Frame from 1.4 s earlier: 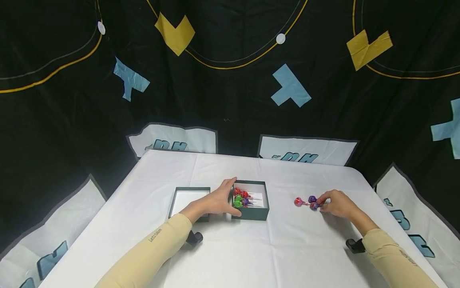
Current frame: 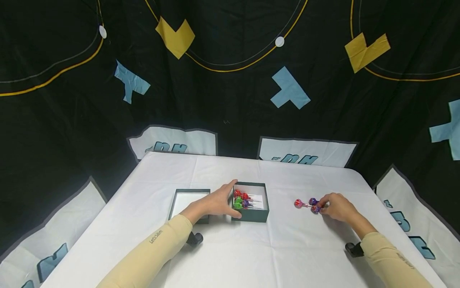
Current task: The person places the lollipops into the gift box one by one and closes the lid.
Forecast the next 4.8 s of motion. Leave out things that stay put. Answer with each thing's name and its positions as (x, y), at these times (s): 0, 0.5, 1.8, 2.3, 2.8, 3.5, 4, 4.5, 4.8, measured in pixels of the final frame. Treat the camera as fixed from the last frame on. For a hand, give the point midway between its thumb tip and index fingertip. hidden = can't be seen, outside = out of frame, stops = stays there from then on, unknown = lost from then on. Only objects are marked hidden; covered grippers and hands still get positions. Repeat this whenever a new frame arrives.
purple lollipop: (315, 210) (315, 209) (294, 196) (283, 193) (272, 190) (254, 189) (246, 195) (244, 200) (244, 202)
right hand: (313, 209) (312, 210) (291, 201) (282, 197) (269, 195) (252, 193) (244, 198) (242, 203) (244, 205)

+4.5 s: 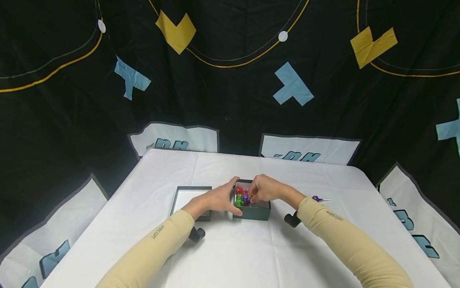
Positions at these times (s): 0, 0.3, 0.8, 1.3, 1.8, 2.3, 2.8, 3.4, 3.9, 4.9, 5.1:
right hand: (244, 201) (245, 203) (246, 204) (247, 204) (247, 202) (254, 192) (273, 188) (289, 192) (295, 198) stops

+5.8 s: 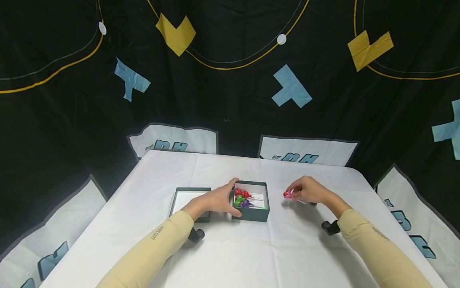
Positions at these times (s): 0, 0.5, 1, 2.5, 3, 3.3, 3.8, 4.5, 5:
pink lollipop: (288, 194) (282, 190) (273, 187) (250, 184) (245, 188) (246, 192) stops
right hand: (283, 195) (277, 191) (269, 188) (246, 186) (242, 190) (244, 192) (245, 195) (246, 196) (250, 189)

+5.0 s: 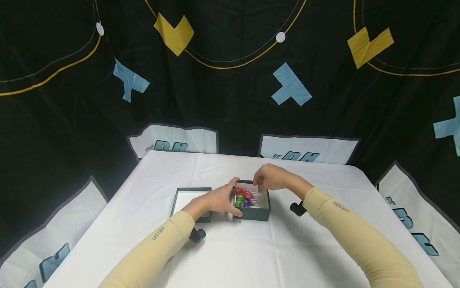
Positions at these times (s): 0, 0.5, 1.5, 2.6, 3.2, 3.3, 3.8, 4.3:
purple lollipop: (315, 200) (315, 200) (315, 200) (314, 201) (313, 201) (312, 200) (306, 195) (295, 190)
right hand: (250, 188) (269, 186) (299, 196) (307, 202) (305, 200) (304, 199) (298, 195) (287, 190)

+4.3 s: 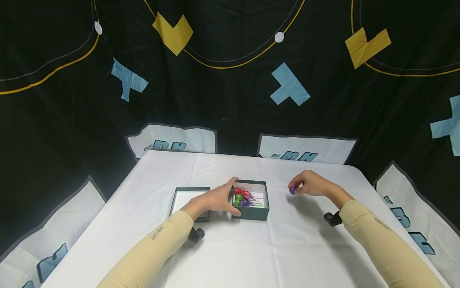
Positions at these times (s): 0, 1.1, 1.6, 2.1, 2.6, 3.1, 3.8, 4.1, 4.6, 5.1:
purple lollipop: (293, 190) (274, 181) (263, 178) (253, 178) (246, 182) (246, 186) stops
right hand: (285, 190) (266, 181) (256, 179) (246, 180) (239, 182) (241, 187) stops

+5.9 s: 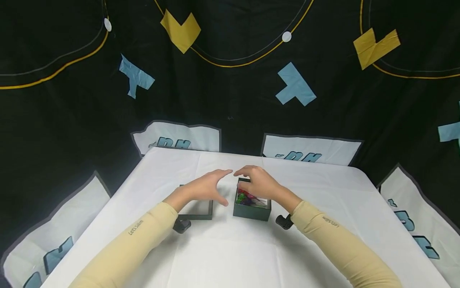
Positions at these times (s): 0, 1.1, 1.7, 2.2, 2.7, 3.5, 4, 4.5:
dark green gift box lid: (195, 203) (195, 203) (193, 202) (194, 202) (193, 202) (201, 193) (217, 186) (239, 183)
left hand: (225, 185) (183, 193) (178, 199) (180, 199) (180, 198) (186, 188) (201, 180) (220, 175)
right hand: (230, 180) (199, 193) (198, 198) (202, 202) (200, 200) (207, 194) (223, 185) (245, 184)

